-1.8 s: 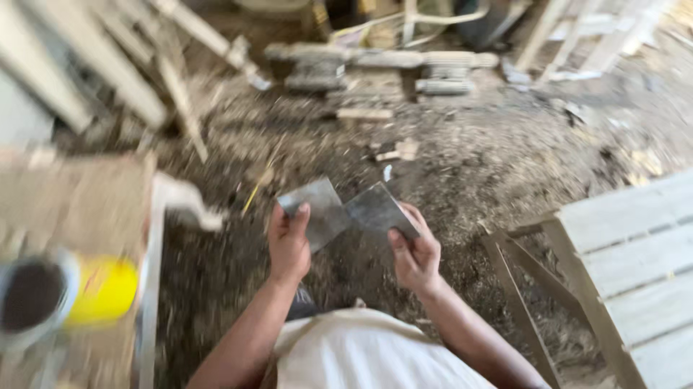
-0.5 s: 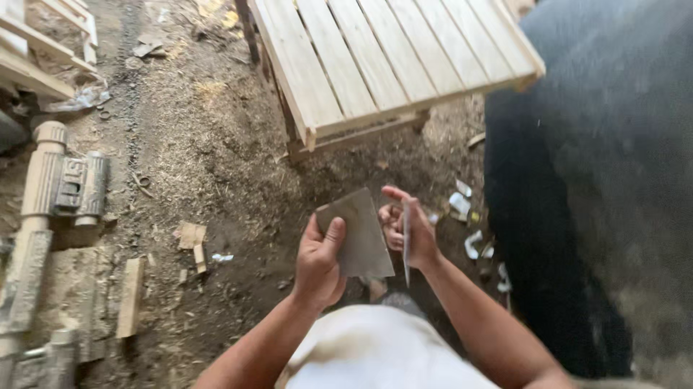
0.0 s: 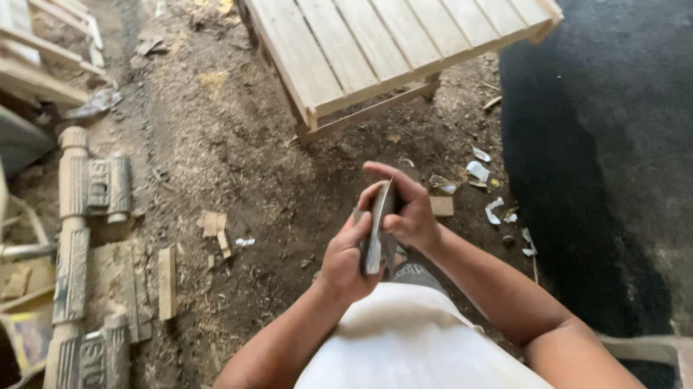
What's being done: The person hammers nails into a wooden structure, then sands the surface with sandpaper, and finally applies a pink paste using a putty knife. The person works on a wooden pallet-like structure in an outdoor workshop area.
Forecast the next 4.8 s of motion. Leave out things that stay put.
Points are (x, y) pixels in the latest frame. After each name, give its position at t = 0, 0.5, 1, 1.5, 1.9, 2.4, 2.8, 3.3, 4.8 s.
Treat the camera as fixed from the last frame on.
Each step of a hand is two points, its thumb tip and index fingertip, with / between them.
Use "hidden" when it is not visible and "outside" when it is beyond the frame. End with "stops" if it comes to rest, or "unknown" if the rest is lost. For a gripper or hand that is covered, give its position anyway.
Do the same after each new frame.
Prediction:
smaller steel scraper blade: (372, 232) (298, 200) (306, 172) (334, 212) (317, 178) (354, 167) (342, 177) (292, 210) (292, 187)
larger steel scraper blade: (387, 221) (360, 211) (344, 218) (343, 190) (337, 240) (372, 162) (369, 168) (350, 196) (300, 178)
left hand: (357, 211)/(371, 197) (279, 203)/(274, 184) (295, 185)/(288, 153) (328, 204)/(332, 169) (302, 211)/(312, 146) (344, 178)/(346, 135) (332, 175)/(330, 152) (274, 190)/(304, 176) (303, 194)/(300, 151)
right hand: (381, 226)/(371, 170) (382, 227)/(370, 210) (356, 238)/(344, 210) (339, 209)/(332, 182) (332, 237)/(321, 211) (353, 179)/(349, 154) (367, 170)/(358, 147) (357, 208)/(341, 193) (305, 177)/(295, 149)

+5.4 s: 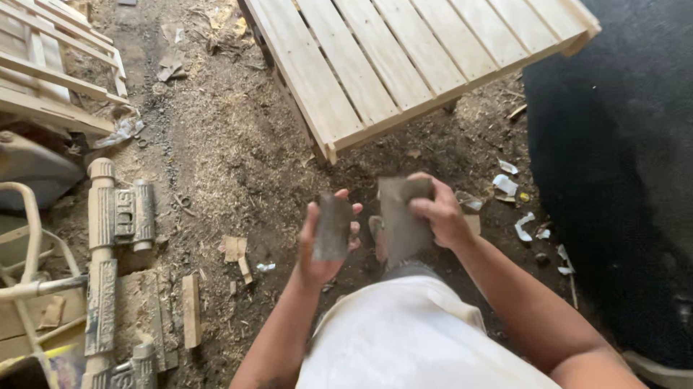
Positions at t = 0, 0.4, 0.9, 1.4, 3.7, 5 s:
smaller steel scraper blade: (331, 227) (366, 147) (368, 62) (392, 80) (412, 137) (363, 120)
larger steel scraper blade: (405, 218) (409, 128) (427, 97) (458, 61) hidden (379, 119)
left hand: (325, 206)/(345, 197) (354, 114)/(356, 114) (363, 49)/(354, 47) (390, 66)/(389, 56) (424, 124)/(435, 110) (349, 130)/(371, 108)
right hand: (410, 199)/(401, 183) (405, 116)/(405, 113) (420, 103)/(414, 87) (454, 68)/(456, 58) (404, 148)/(403, 144) (375, 113)/(374, 107)

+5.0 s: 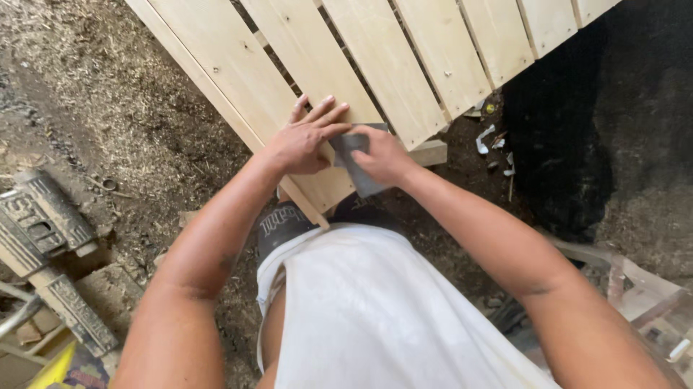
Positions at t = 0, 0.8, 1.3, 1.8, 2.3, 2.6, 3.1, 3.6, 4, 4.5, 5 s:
smaller steel scraper blade: (340, 149) (353, 145) (348, 147) (341, 145) (333, 140) (349, 139) (374, 128) (359, 139) (341, 139) (336, 132) (336, 145)
larger steel scraper blade: (367, 161) (375, 157) (376, 162) (368, 158) (361, 158) (382, 159) (441, 164) (403, 161) (366, 143) (356, 131) (354, 142)
left hand: (321, 167)/(349, 126) (327, 165)/(351, 127) (330, 165)/(352, 123) (333, 163)/(348, 112) (325, 159)/(343, 109) (326, 153)/(344, 106) (358, 136)/(355, 117) (335, 150)/(339, 116) (334, 150)/(328, 89) (335, 150)/(327, 87) (334, 149)/(315, 85)
right hand: (360, 152)/(356, 135) (369, 157)/(364, 144) (369, 161)/(365, 147) (357, 147)/(354, 133) (356, 148)/(355, 129) (379, 140)/(380, 120) (440, 150)/(446, 136) (399, 145)/(401, 127) (366, 121)/(364, 104) (345, 110)/(350, 90) (342, 121)/(340, 106)

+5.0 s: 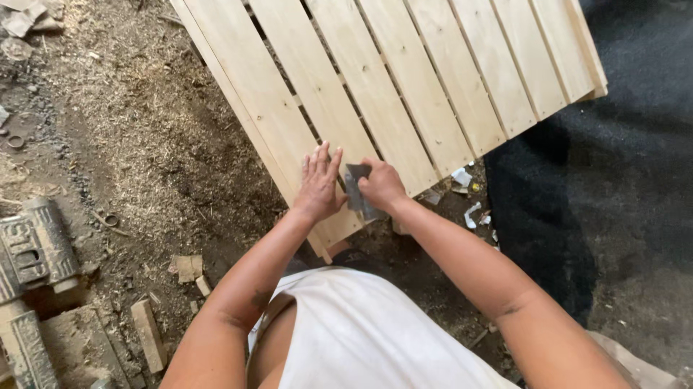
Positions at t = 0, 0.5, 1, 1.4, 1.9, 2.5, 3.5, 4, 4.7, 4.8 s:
smaller steel scraper blade: (350, 194) (359, 191) (377, 192) (369, 188) (339, 200) (346, 169) (382, 188) (367, 254) (395, 245) (366, 300)
larger steel scraper blade: (366, 192) (383, 199) (428, 212) (410, 230) (357, 190) (348, 185) (309, 179) (376, 191) (379, 225) (379, 226)
left hand: (347, 198)/(339, 146) (341, 181)/(339, 144) (360, 203)/(367, 168) (361, 195)/(347, 189) (335, 200)/(330, 190) (350, 183)/(344, 148) (299, 170)/(312, 160) (357, 181)/(365, 162) (365, 210)/(376, 191) (367, 214)/(383, 196)
right hand: (358, 174)/(357, 164) (374, 174)/(380, 154) (425, 196)/(431, 184) (412, 217)/(418, 207) (371, 172)/(368, 158) (368, 162)/(347, 152) (389, 181)/(389, 155) (406, 182)/(388, 156) (417, 220)/(385, 158) (409, 233)/(390, 162)

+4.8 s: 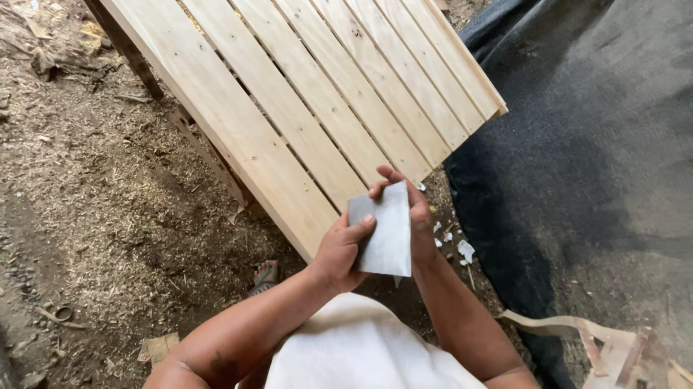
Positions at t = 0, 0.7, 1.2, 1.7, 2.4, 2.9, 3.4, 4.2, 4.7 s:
smaller steel scraper blade: (397, 280) (376, 228) (351, 218) (358, 240) (356, 239) (354, 238) (332, 213) (444, 296) outside
larger steel scraper blade: (381, 230) (346, 205) (343, 206) (341, 209) (340, 211) (336, 210) (337, 207) (378, 204) outside
left hand: (373, 218)/(380, 203) (345, 206)/(328, 183) (332, 238)/(331, 211) (323, 224)/(326, 209) (321, 234)/(323, 214) (313, 234)/(322, 199) (316, 232)/(315, 222) (385, 206)/(373, 197) outside
right hand: (419, 214)/(382, 172) (379, 234)/(373, 225) (351, 215)/(348, 200) (357, 247)/(341, 234) (359, 250)/(343, 237) (352, 244)/(336, 234) (337, 215)/(328, 202) (471, 278)/(470, 265) outside

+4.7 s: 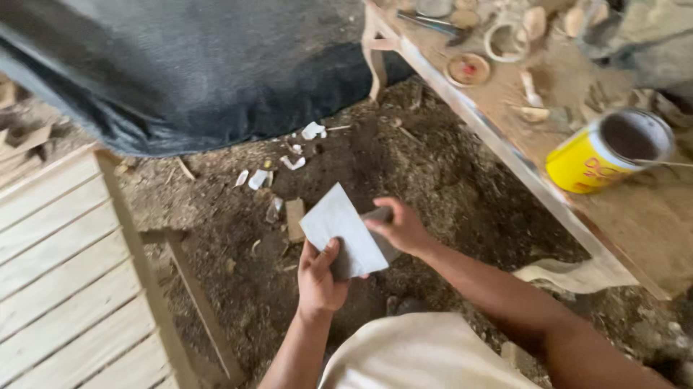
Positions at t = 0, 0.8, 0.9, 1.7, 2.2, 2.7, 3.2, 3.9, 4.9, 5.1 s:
smaller steel scraper blade: (381, 232) (514, 224) (518, 213) (449, 215) (475, 181) (528, 166) (487, 171) (478, 161) (511, 187) (465, 213)
larger steel scraper blade: (342, 231) (485, 169) (501, 184) (472, 171) (497, 168) (479, 174) (483, 157) (463, 159) (456, 143) (443, 116)
left hand: (330, 242)/(327, 223) (471, 190)/(471, 171) (477, 207)/(488, 191) (456, 156)/(494, 155) (461, 152)/(502, 175) (463, 159)/(496, 162) (470, 172)/(494, 152) (458, 173)/(481, 148) (458, 129)/(442, 110) (441, 109)/(420, 91)
right hand: (370, 218)/(375, 202) (496, 251)/(502, 215) (497, 238)/(505, 205) (457, 235)/(455, 200) (471, 197)/(478, 172) (512, 177)/(524, 155) (485, 183)/(496, 157) (475, 173)/(485, 149) (506, 202)/(511, 192) (464, 215)/(464, 191)

